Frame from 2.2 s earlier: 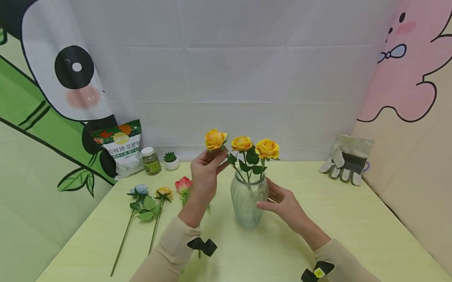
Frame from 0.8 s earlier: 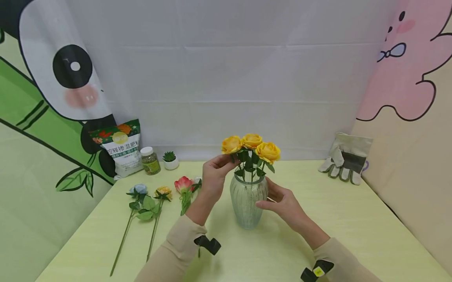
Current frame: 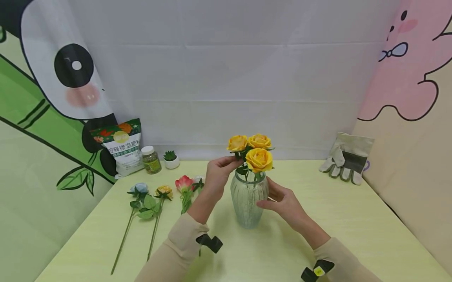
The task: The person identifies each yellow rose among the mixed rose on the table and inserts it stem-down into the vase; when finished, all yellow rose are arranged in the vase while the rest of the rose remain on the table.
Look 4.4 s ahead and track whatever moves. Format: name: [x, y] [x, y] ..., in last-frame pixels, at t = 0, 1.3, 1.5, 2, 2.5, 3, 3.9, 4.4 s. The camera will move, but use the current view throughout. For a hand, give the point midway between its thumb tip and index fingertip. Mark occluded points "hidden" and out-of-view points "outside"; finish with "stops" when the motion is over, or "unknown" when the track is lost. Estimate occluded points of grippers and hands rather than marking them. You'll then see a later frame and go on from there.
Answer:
yellow rose: [164, 192] [164, 192] [164, 192] [164, 192] [165, 191] [160, 186] [156, 163] [146, 150]
left hand: [236, 159] [184, 175] [168, 176] [158, 190] [158, 197] [152, 193] [152, 171] [145, 162]

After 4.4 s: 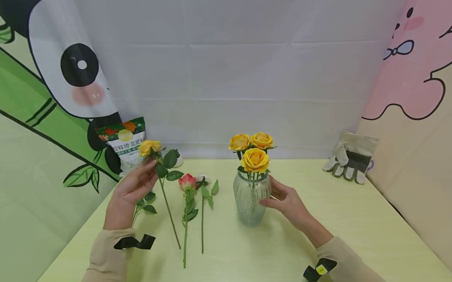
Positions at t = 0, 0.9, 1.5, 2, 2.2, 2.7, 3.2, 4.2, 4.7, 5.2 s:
yellow rose: [150, 149] [125, 143] [152, 145] [164, 142] [169, 140] [182, 137] [191, 137] [209, 141] [220, 138] [227, 141]
left hand: [148, 161] [139, 150] [161, 148] [172, 145] [177, 142] [188, 140] [197, 142] [212, 146] [218, 145] [227, 149]

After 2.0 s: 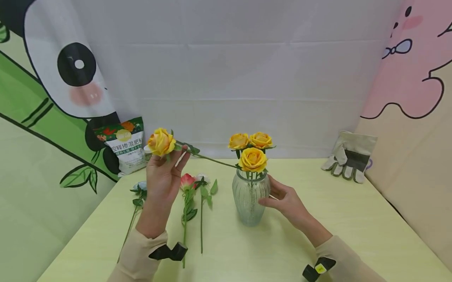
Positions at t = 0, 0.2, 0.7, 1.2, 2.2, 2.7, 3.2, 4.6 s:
yellow rose: [162, 143] [167, 140] [180, 137] [189, 137] [208, 141] [219, 138] [226, 140] [238, 140]
left hand: [171, 145] [175, 142] [186, 140] [195, 142] [210, 146] [217, 145] [226, 148] [225, 152]

